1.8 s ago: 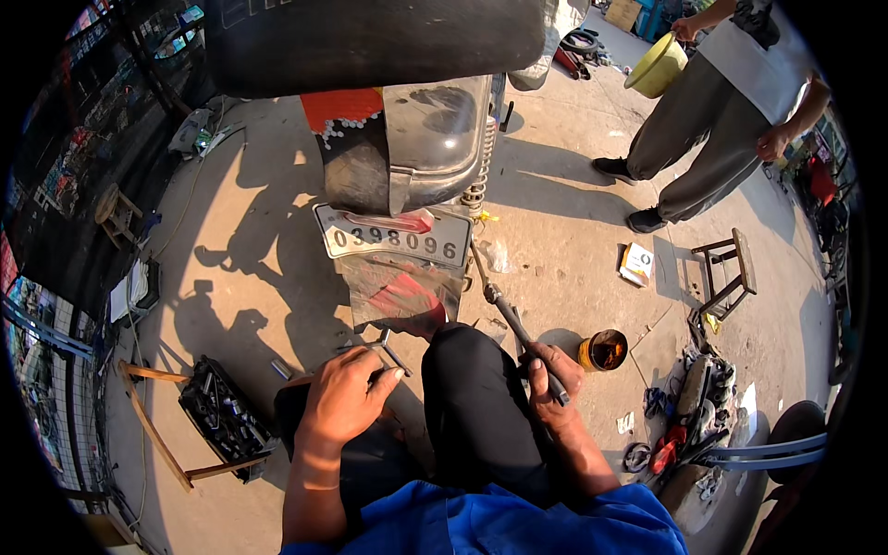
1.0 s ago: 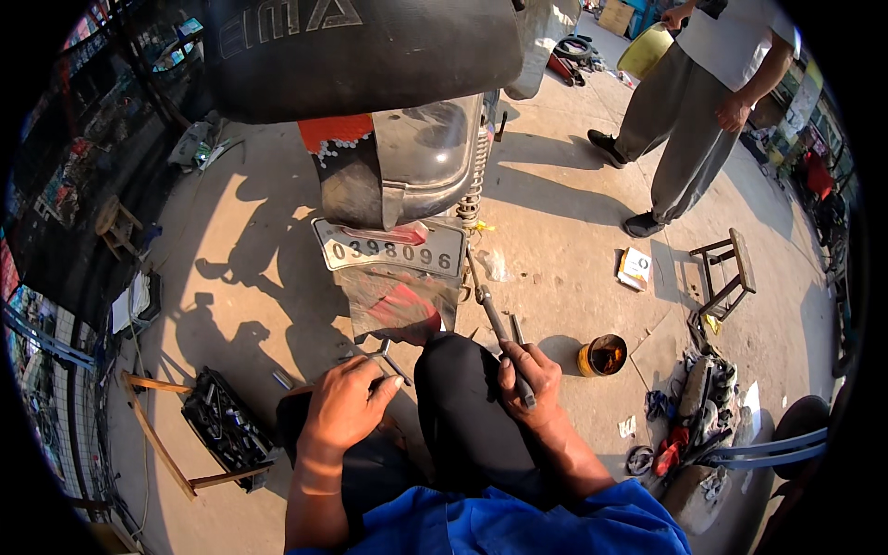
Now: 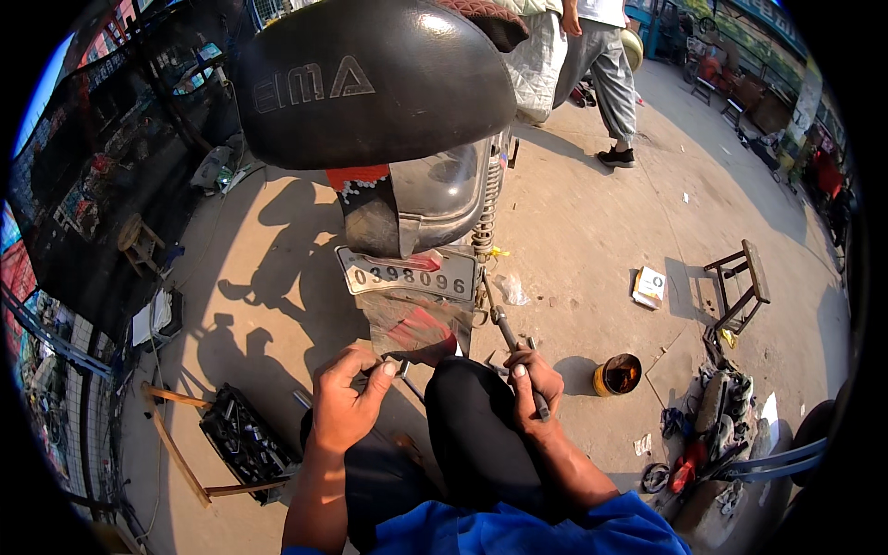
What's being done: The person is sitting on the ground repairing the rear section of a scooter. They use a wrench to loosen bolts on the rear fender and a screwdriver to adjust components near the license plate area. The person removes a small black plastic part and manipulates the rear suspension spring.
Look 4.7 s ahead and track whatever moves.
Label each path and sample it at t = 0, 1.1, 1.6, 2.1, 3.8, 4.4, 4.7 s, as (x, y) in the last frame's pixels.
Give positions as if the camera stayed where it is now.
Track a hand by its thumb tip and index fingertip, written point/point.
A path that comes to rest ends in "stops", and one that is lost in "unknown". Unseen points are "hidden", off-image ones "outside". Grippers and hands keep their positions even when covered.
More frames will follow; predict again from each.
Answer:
long steel socket wrench bar: (522, 364) (545, 214) (542, 175) (537, 161) (564, 404) (560, 414) (560, 414)
steel open-end wrench: (488, 290) (487, 262) (493, 235) (495, 228) (563, 268) (552, 267) (545, 278)
left hand: (390, 365)/(380, 371) (407, 185)/(395, 176) (403, 187)/(397, 173) (407, 194)/(403, 176) (356, 186)/(335, 157) (323, 200)/(266, 148) (332, 202)/(306, 160)
right hand: (519, 368)/(516, 379) (543, 184)/(543, 202) (539, 144)/(543, 151) (537, 133)/(536, 136) (550, 371)/(556, 380) (543, 318)/(544, 312) (543, 323)/(544, 322)

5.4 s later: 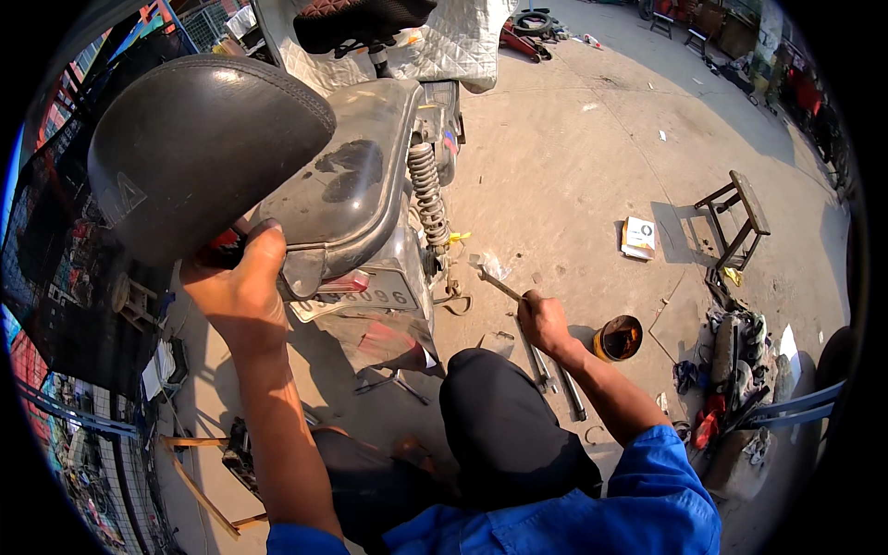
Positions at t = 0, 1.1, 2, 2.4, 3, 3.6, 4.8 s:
long steel socket wrench bar: (570, 388) hidden hidden hidden hidden hidden (561, 312)
steel open-end wrench: (505, 289) (439, 290) (450, 280) stops
left hand: (273, 227)/(235, 192) (281, 223)/(242, 187) (277, 223)/(243, 191) (272, 224)/(245, 193) (273, 221)/(244, 193) (260, 210)/(216, 178) (274, 217)/(253, 209)
right hand: (523, 303)/(529, 309) (456, 290)/(469, 294) (455, 288)/(466, 292) (454, 285)/(463, 292) (458, 314)/(479, 299) (545, 357)/(553, 352) (591, 306)/(588, 309)

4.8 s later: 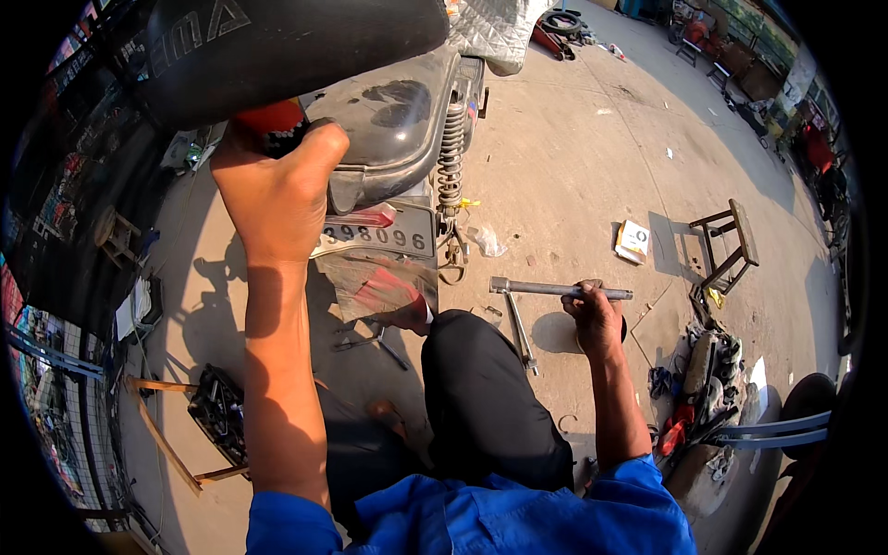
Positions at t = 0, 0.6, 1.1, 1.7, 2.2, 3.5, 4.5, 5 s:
long steel socket wrench bar: (561, 289) (549, 287) (514, 296) (490, 284) (497, 277) (511, 208) (515, 177) (515, 170)
steel open-end wrench: (462, 247) (462, 247) (462, 247) (449, 233) (450, 232) (456, 221) (458, 215) (460, 213)
left hand: (325, 123)/(304, 112) (333, 124)/(308, 115) (335, 124)/(312, 112) (335, 124)/(312, 114) (335, 131)/(316, 102) (338, 139)/(324, 127) (345, 141)/(333, 134) (345, 138)/(340, 127)
right hand: (588, 288)/(585, 290) (563, 294)/(564, 287) (516, 306)/(520, 293) (490, 283)/(493, 275) (512, 252)/(507, 283) (523, 161)/(517, 193) (523, 128)/(521, 159) (522, 119)/(519, 146)

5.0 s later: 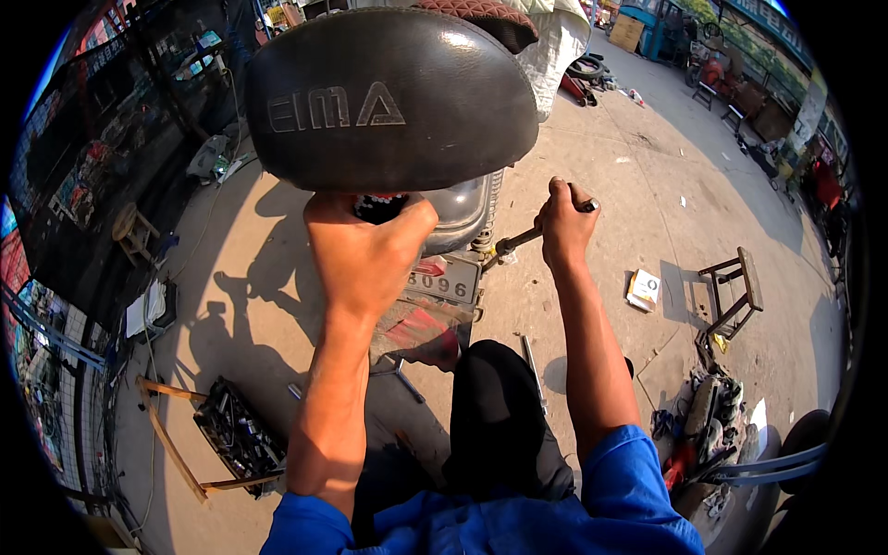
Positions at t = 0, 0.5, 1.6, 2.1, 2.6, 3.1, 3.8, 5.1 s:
long steel socket wrench bar: (547, 226) (547, 218) (543, 210) (547, 209) (547, 209) (547, 207) (564, 233) hidden
steel open-end wrench: (491, 261) (490, 258) (487, 254) (484, 254) (482, 254) (488, 255) (498, 272) (545, 266)
left hand: (420, 199)/(416, 189) (424, 199)/(421, 189) (421, 202)/(420, 194) (434, 196)/(429, 183) (436, 199)/(427, 180) (425, 199)/(431, 178) (410, 189)/(392, 181) (401, 190)/(384, 166)
right hand: (556, 179)/(552, 204) (557, 170)/(554, 194) (555, 160)/(552, 182) (560, 160)/(555, 176) (559, 158)/(557, 175) (555, 159)/(554, 176) (589, 185)/(582, 204) (553, 428)/(562, 433)

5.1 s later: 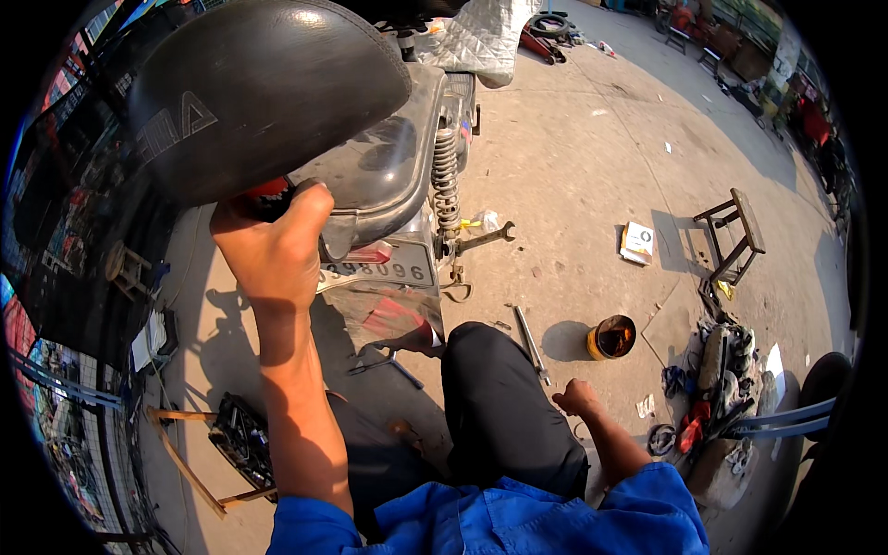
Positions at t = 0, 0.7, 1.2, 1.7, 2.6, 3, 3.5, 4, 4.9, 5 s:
steel open-end wrench: (486, 239) (467, 244) (464, 238) (565, 352) (573, 374) (573, 375) (582, 395) (582, 393) (584, 378) (584, 378)
left hand: (312, 187)/(290, 166) (318, 186)/(301, 184) (315, 187)/(296, 183) (320, 190)/(301, 160) (314, 184)/(293, 172) (310, 181)/(281, 146) (285, 184)/(262, 163) (270, 191)/(254, 185) (253, 196)/(237, 206) (247, 198)/(232, 208)
right hand: (559, 398)/(569, 402) (495, 226)/(497, 244) (504, 215)/(505, 234) (569, 340)/(578, 342) (580, 367)/(586, 366) (581, 378)/(585, 381) (584, 409)/(586, 416) (583, 418)/(589, 417) (425, 265)/(423, 278) (423, 266)/(423, 279)

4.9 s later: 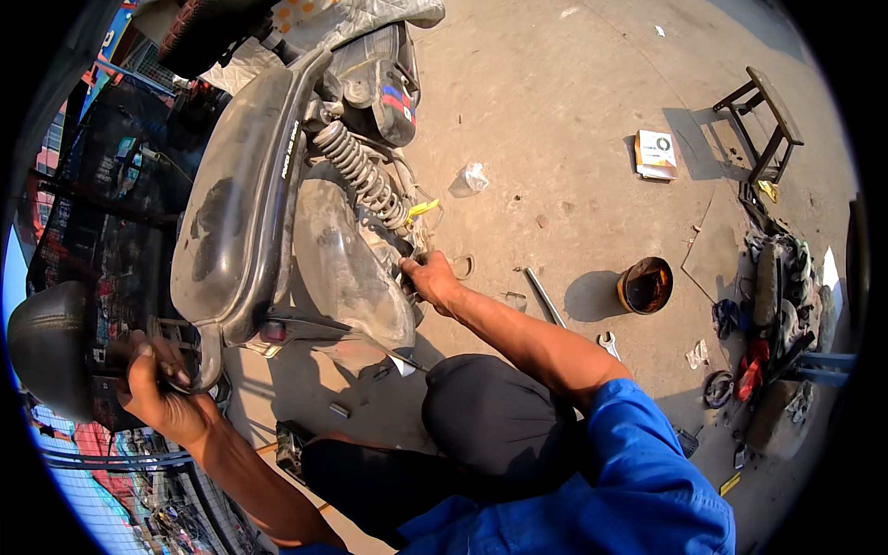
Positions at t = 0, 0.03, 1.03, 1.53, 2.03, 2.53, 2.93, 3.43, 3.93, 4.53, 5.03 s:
small black plastic cover: (513, 301) (513, 301) (513, 301) (513, 301) (513, 301) (513, 301) (513, 301) (513, 301) (513, 301) (505, 307) (493, 294)
small metal nut: hidden hidden hidden hidden (467, 317) (519, 271) (519, 271) (519, 271) (519, 271) hidden hidden
small dark metal nut: (518, 197) (518, 197) (518, 197) (518, 197) (518, 197) (518, 197) (516, 198) (518, 189) (523, 273) hidden hidden
left hand: (142, 345)/(139, 357) (141, 347)/(138, 359) (140, 347)/(133, 348) (140, 346)/(137, 358) (133, 345)/(142, 368) (113, 392)/(120, 363) (109, 382)/(132, 395) (113, 381)/(136, 400) (123, 370)/(130, 382) (136, 345)/(135, 347) (151, 326)/(133, 325)
right hand: (399, 262)/(405, 274) (399, 263)/(406, 274) (401, 260)/(405, 273) (401, 258)/(407, 271) (467, 311)/(471, 319) (536, 218)/(535, 210) (522, 210)/(526, 202) (520, 204)/(524, 199) (523, 285)/(524, 286) (523, 294)/(527, 297) (521, 281)/(524, 281)

